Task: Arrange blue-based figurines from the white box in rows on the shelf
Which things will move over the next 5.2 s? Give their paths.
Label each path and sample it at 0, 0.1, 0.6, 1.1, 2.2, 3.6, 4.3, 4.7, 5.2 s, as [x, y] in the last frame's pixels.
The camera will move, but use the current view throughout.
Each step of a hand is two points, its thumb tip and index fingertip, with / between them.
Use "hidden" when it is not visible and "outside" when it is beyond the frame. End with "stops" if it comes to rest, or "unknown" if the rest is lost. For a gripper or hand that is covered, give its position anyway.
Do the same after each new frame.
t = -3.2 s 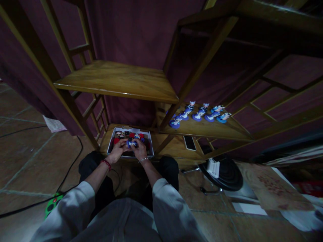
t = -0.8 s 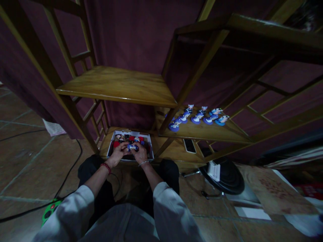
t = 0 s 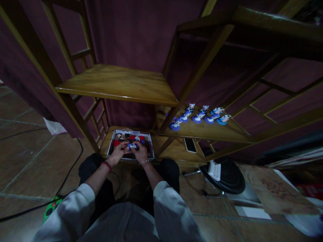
white figurine with blue-purple base: [132, 146] [132, 146] [132, 146] [131, 144] [130, 140] [129, 136] [131, 134] [131, 135] [132, 141]
left hand: [131, 148]/[130, 144] [131, 148]/[130, 144] [130, 148]/[129, 144] [129, 146]/[130, 142] [127, 142]/[128, 138] [127, 142]/[127, 135] [128, 141]/[128, 134] [129, 141]/[128, 134] [131, 147]/[131, 140]
right hand: [133, 147]/[132, 145] [133, 147]/[132, 145] [133, 148]/[131, 145] [133, 146]/[131, 142] [131, 141]/[131, 136] [130, 138]/[128, 132] [132, 137]/[131, 124] [132, 137]/[130, 128] [133, 142]/[130, 135]

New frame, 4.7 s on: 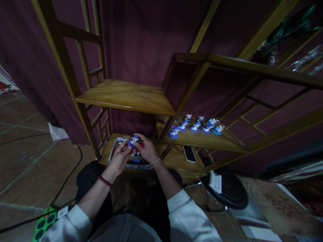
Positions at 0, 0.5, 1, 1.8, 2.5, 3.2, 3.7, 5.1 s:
white figurine with blue-purple base: [134, 141] [135, 147] [142, 152] [153, 156] [179, 157] [190, 155] [201, 150] [192, 136]
left hand: [132, 147]/[131, 140] [133, 153]/[133, 146] [142, 159]/[139, 150] [156, 164]/[151, 155] [181, 165]/[175, 152] [194, 164]/[186, 151] [204, 156]/[194, 147] [192, 157]/[197, 146]
right hand: [134, 143]/[133, 135] [136, 148]/[133, 141] [143, 154]/[141, 143] [156, 158]/[150, 153] [180, 159]/[177, 157] [191, 157]/[187, 154] [203, 152]/[199, 151] [192, 137]/[191, 136]

